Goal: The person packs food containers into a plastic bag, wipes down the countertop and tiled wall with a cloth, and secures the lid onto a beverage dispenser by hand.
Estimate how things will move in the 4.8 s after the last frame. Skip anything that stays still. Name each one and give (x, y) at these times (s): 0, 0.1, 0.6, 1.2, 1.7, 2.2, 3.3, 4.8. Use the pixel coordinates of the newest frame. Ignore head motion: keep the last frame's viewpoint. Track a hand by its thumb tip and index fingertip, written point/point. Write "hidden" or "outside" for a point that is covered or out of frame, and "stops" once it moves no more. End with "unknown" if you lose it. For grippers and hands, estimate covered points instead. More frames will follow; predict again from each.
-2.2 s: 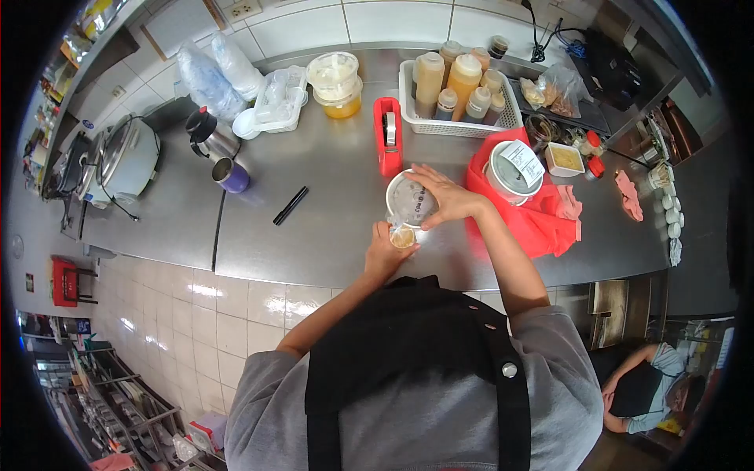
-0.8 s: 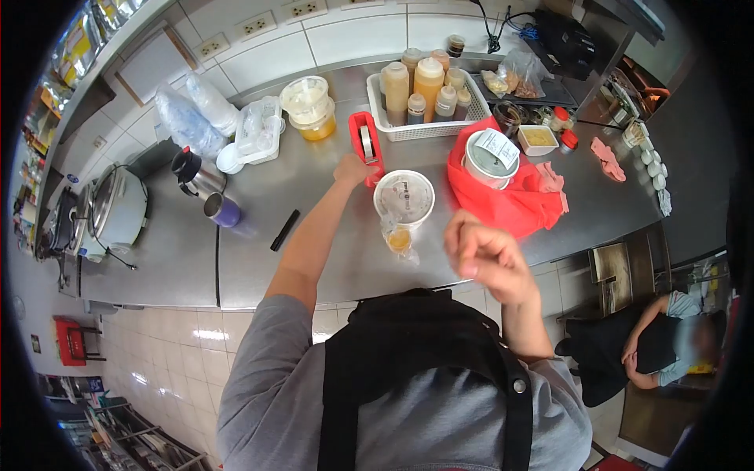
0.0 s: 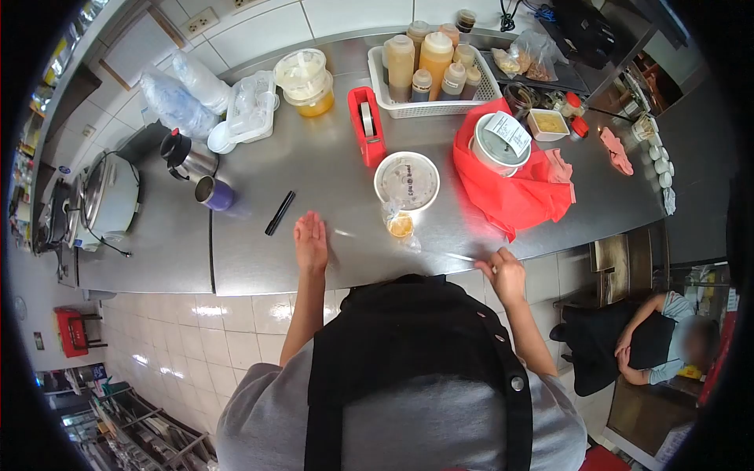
white lidded paper bowl with handwriting: (406, 181) (406, 181) (406, 181) (418, 191) (427, 211) (421, 213) (415, 213) (442, 226)
small sauce cup in clear wrap: (401, 225) (401, 225) (401, 225) (403, 233) (395, 244) (388, 246) (391, 248) (399, 252)
strip of clear tape: (457, 257) (450, 245) (451, 218) (453, 218) hidden hidden hidden hidden
left hand: (297, 220)/(303, 214) (304, 204)/(309, 198) (370, 160)/(352, 150) (395, 172)/(377, 152) (409, 184)/(395, 162) (404, 185)/(390, 166) (363, 168)/(361, 168) (458, 145)/(462, 149)
right hand: (479, 263)/(494, 265) (483, 248)/(498, 249) (483, 213)/(498, 214) (479, 202)/(494, 202) (462, 195)/(467, 180) (448, 191)/(447, 182) (422, 177)/(426, 179) (488, 213)/(485, 216)

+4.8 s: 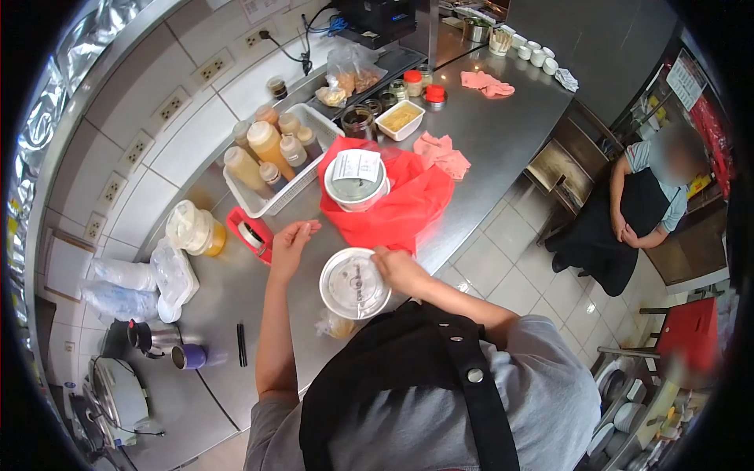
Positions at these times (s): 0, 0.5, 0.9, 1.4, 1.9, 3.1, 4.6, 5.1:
white lidded paper bowl with handwriting: (355, 284) (477, 150) (419, 156) (404, 217) (395, 219) hidden hidden hidden
small sauce cup in clear wrap: (338, 325) (449, 180) (396, 187) (389, 246) hidden hidden hidden hidden
red plastic bag: (395, 212) (380, 212) (396, 238) (415, 250) (419, 241) (396, 240) stops
left hand: (307, 222)/(316, 220) (437, 216)/(427, 174) (429, 256)/(425, 249) (425, 270)/(423, 261) (435, 251)/(421, 219) (518, 401)/(512, 404) (480, 417)/(484, 418) (480, 411)/(483, 409)
right hand: (373, 254)/(377, 255) (511, 124)/(504, 138) (451, 129)/(443, 143) (425, 192)/(423, 195) (421, 205)/(413, 188) (433, 344)/(428, 342) unknown

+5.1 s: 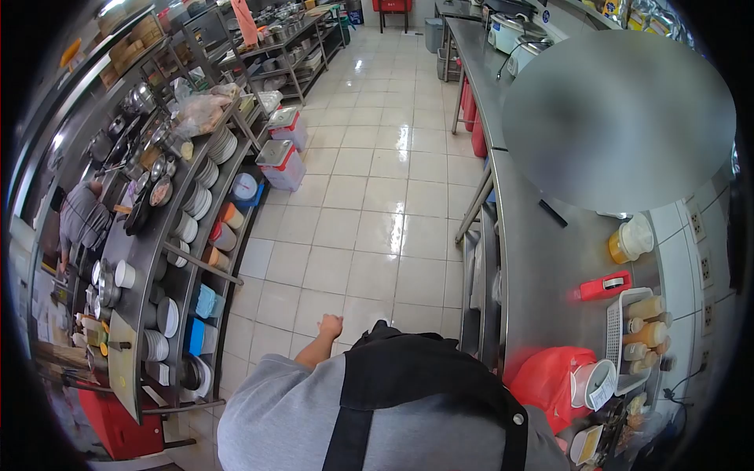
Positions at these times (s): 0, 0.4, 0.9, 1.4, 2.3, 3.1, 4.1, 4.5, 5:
left hand: (343, 316)/(338, 318) (330, 330)/(327, 332) (378, 315)/(373, 313) (470, 314)/(468, 312) (344, 335)/(346, 329) (347, 366)/(344, 361) (354, 370)/(352, 364) (373, 354)/(370, 348) (360, 358)/(363, 353)

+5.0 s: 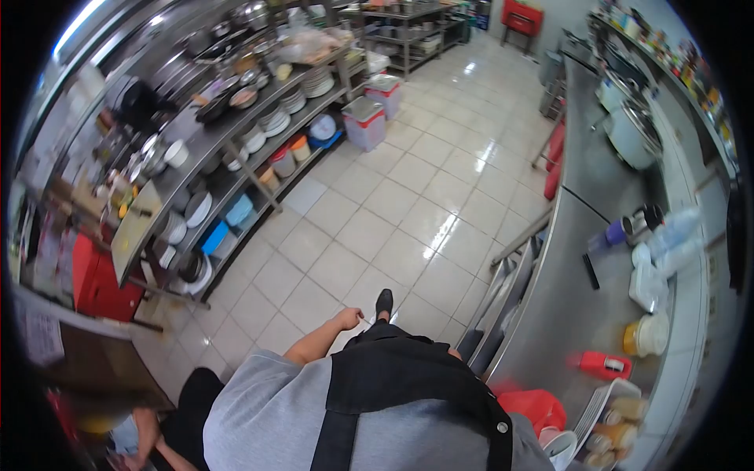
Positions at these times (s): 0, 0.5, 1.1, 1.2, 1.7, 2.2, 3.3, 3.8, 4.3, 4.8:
left hand: (357, 318)/(362, 316) (322, 365)/(324, 363) (333, 357)/(334, 358) (330, 368)/(329, 365) (350, 329)/(356, 317) (387, 299)/(392, 291) (368, 328)/(372, 324) (378, 337)/(380, 329) (362, 334)/(363, 326) (377, 337)/(378, 327)
right hand: (432, 351)/(436, 351) (430, 352)/(434, 351) (429, 356)/(434, 353) (430, 356)/(434, 354) (443, 349)/(445, 347) (437, 366)/(437, 363) (433, 368)/(433, 366) (429, 368)/(430, 365) (428, 374)/(430, 368) (429, 368)/(431, 366)

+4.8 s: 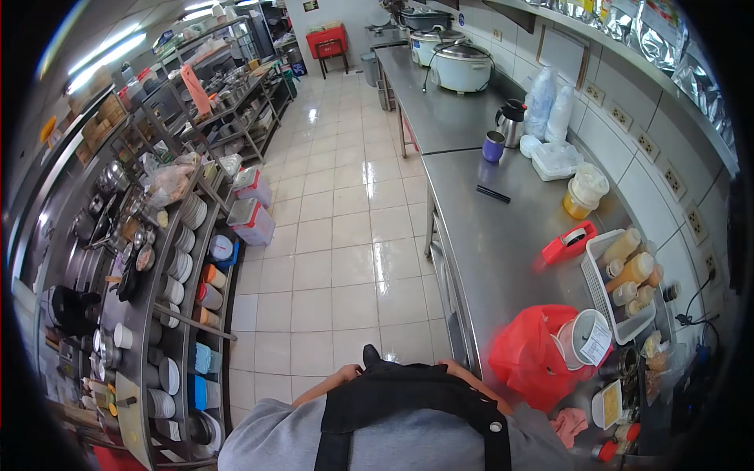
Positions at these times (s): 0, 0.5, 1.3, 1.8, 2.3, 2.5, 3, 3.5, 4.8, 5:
pink cleaning cloth: (570, 425) (570, 425) (570, 425) (570, 425) (570, 425) (570, 425) (570, 425) (564, 427) (541, 221) (562, 216)
right hand: (432, 369)/(434, 366) (433, 371)/(433, 366) (432, 369)/(436, 365) (438, 366)/(439, 366) (435, 366)/(433, 366) (435, 366)/(432, 366) (451, 362)/(451, 357) (570, 422)/(580, 428) (534, 211)/(550, 210) (558, 202)/(574, 206)

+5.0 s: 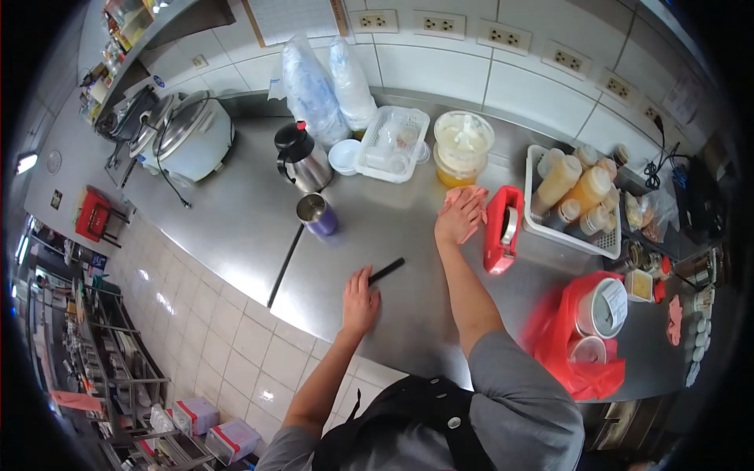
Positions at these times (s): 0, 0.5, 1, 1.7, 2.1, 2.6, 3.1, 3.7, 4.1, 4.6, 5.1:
pink cleaning cloth: (465, 207) (427, 235) (443, 216) (329, 313) (481, 372) (528, 386) (492, 327) (403, 344) (305, 318) (246, 288) (184, 250)
purple steel tumbler: (317, 214) (317, 214) (307, 227) (283, 235) (327, 230) stops
black marker pen: (385, 272) (376, 267) (376, 267) (376, 267) (376, 267) (376, 267) (388, 265) (379, 253) stops
left hand: (374, 289)/(370, 264) (337, 235)/(296, 222) (319, 233)/(289, 215) (297, 247)/(275, 226) (339, 244)/(313, 215) (315, 275)/(296, 255) (380, 286)/(387, 277) (302, 339)/(306, 333) (261, 406)/(262, 403) (238, 410)/(240, 411) (196, 334)/(198, 331)
right hand: (449, 200)/(470, 187) (413, 245)/(422, 223) (426, 225)/(436, 203) (319, 325)/(312, 305) (466, 373)/(487, 364) (510, 376)/(527, 368) (475, 329)/(485, 309) (387, 374)/(386, 343) (304, 338)/(289, 318) (247, 302)/(232, 283) (183, 265)/(176, 247)

